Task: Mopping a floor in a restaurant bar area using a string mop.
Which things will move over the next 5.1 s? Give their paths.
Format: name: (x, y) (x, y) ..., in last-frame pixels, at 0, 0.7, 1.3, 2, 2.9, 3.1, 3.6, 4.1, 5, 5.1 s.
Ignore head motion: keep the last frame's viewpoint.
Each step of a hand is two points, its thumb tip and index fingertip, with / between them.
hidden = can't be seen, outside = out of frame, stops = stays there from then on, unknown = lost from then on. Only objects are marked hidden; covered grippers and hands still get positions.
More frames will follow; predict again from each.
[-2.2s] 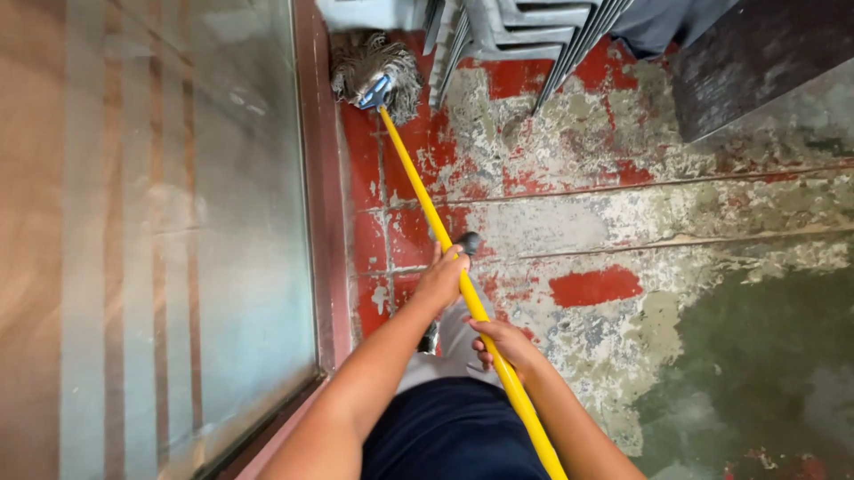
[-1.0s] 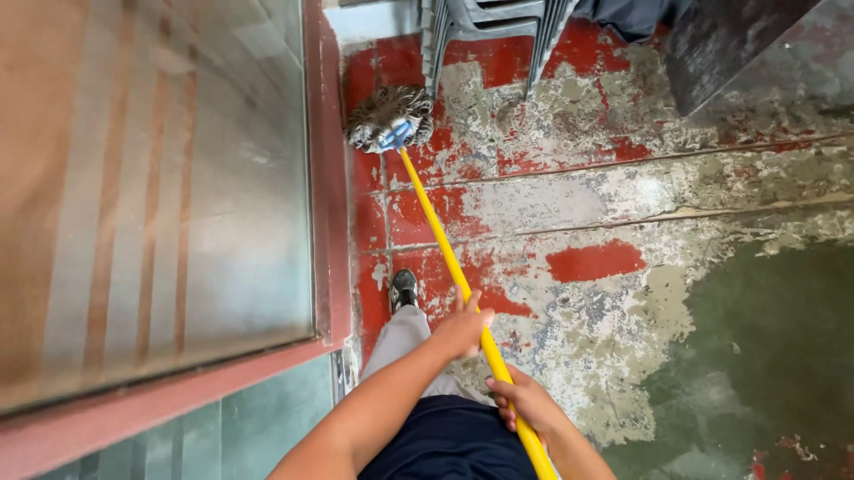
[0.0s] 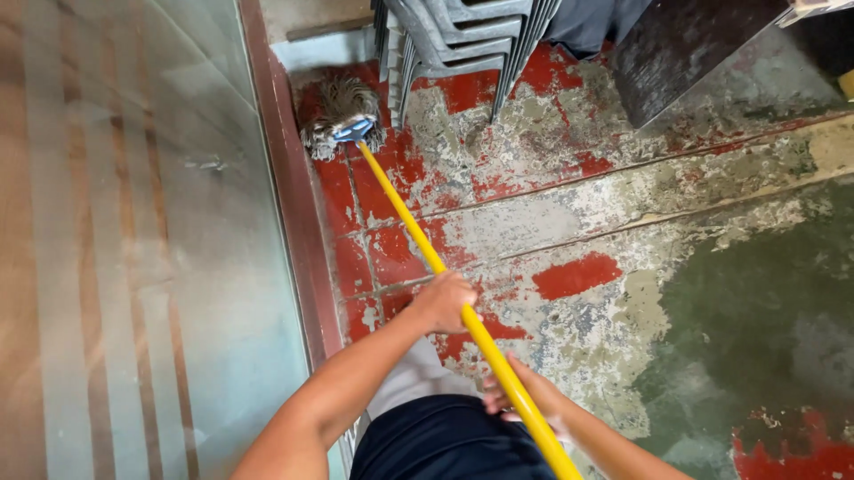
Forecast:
string mop with yellow handle: (420, 240) (469, 304) (421, 256) (406, 222) (407, 269) (377, 270) (349, 282) (356, 277) (472, 214) (479, 213)
left hand: (482, 325)/(462, 314) (499, 375)/(519, 358) (444, 324)/(445, 316) (434, 272)/(437, 267) (440, 317)/(444, 310) (410, 314)/(415, 306) (399, 317)/(401, 316) (414, 291)/(408, 292) (539, 239)/(528, 232) (548, 239)/(537, 234)
right hand: (509, 362)/(492, 390) (515, 392)/(509, 404) (452, 353)/(450, 347) (447, 278)/(446, 299) (457, 330)/(450, 342) (421, 323)/(426, 340) (410, 328)/(428, 346) (384, 305)/(397, 299) outside/(821, 167) outside/(839, 178)

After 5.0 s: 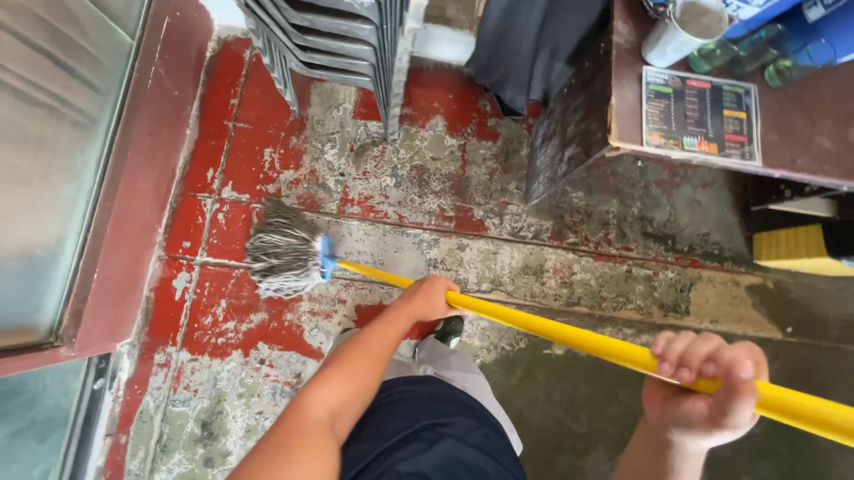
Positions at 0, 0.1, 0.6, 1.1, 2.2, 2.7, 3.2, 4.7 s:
string mop with yellow handle: (400, 283) (409, 282) (316, 299) (226, 323) (663, 278) (682, 291) (660, 263) (687, 333)
left hand: (466, 313)/(458, 301) (473, 315)/(466, 304) (384, 315)/(379, 310) (287, 329)/(282, 318) (630, 320)/(633, 318) (677, 353)/(685, 347) (651, 348)/(660, 340) (693, 421)/(704, 379)
right hand: (763, 376)/(709, 381) (755, 364)/(720, 393) (596, 336)/(565, 345) (392, 336)/(391, 348) outside outside/(690, 478) (670, 290)/(679, 294) (711, 430)/(687, 425)

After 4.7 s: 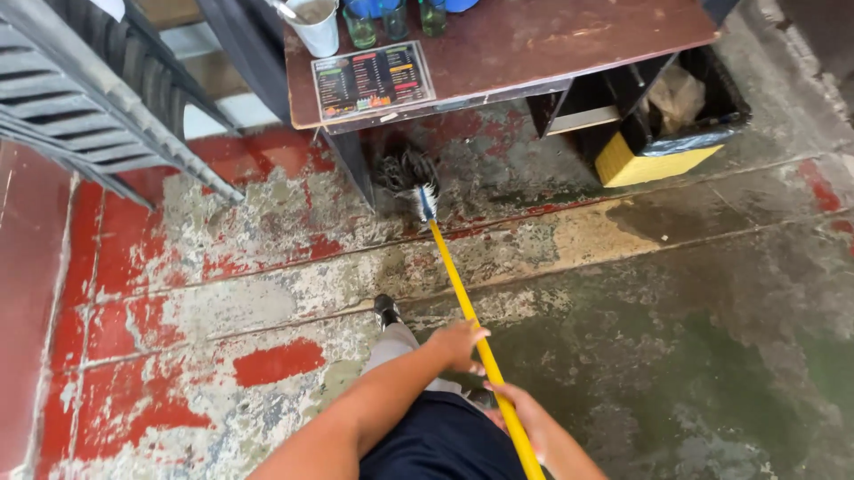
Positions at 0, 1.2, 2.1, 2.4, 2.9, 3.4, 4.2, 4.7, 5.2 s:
string mop with yellow handle: (462, 296) (443, 171) (490, 236) (494, 235) (489, 166) (476, 128) (483, 138) (526, 200) (532, 218)
left hand: (479, 377)/(487, 335) (453, 211)/(459, 199) (506, 297)/(511, 278) (509, 289)/(513, 271) (503, 215)/(505, 196) (491, 163)/(490, 149) (495, 185)/(500, 166) (558, 261)/(553, 245) (545, 282)/(551, 262)
right hand: (495, 380)/(483, 384) (452, 222)/(452, 227) (516, 327)/(517, 339) (517, 317)/(516, 329) (504, 230)/(499, 242) (486, 174)/(486, 188) (498, 193)/(497, 207) (564, 279)/(555, 294) (557, 298)/(553, 302)

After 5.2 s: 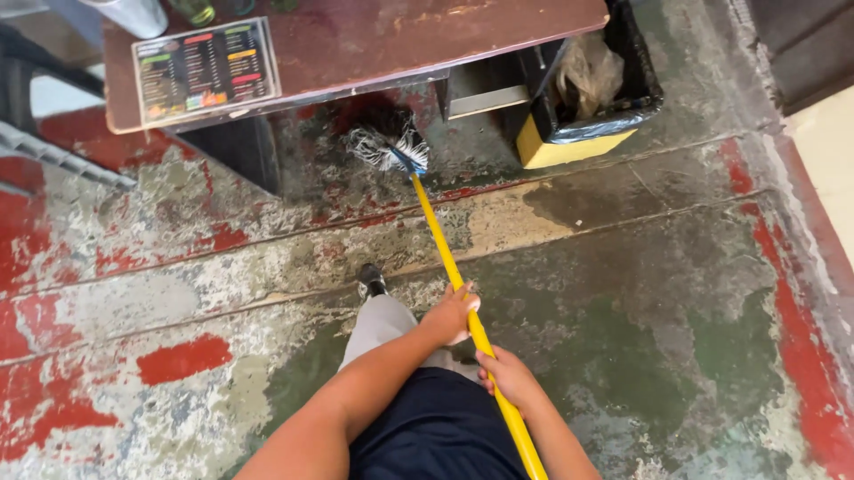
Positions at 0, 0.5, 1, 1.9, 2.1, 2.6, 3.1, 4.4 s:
string mop with yellow handle: (451, 267) (437, 184) (435, 180) (490, 301) (499, 299) (496, 257) (482, 207) (543, 307)
left hand: (473, 329)/(477, 308) (457, 221)/(454, 207) (464, 228)/(457, 207) (511, 368)/(510, 357) (519, 353)/(517, 339) (510, 311)/(519, 296) (495, 246)/(499, 236) (555, 350)/(554, 331)
right hand: (479, 355)/(477, 358) (452, 243)/(454, 246) (450, 243)/(454, 247) (534, 413)/(519, 411) (530, 405)/(521, 404) (531, 341)/(514, 339) (515, 272)/(502, 273) (581, 388)/(565, 395)

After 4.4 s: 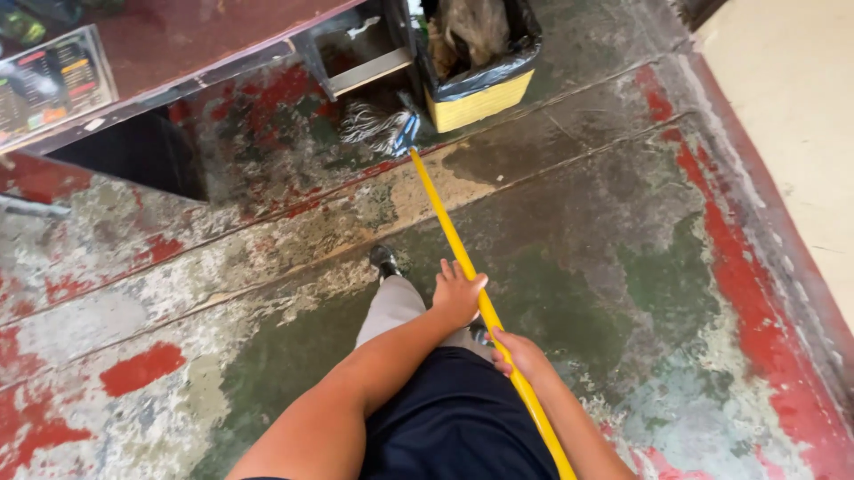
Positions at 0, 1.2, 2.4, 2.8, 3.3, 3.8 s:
string mop with yellow handle: (462, 256) (443, 156) (489, 294) (482, 287) (479, 241) (501, 229)
left hand: (478, 297)/(476, 279) (460, 198)/(463, 188) (516, 353)/(514, 341) (517, 357)/(518, 341) (500, 284)/(500, 276) (539, 271)/(530, 265)
right hand: (496, 331)/(485, 339) (477, 219)/(468, 232) (543, 395)/(537, 422) (509, 300)/(487, 319) (510, 292)/(510, 311) (547, 291)/(557, 300)

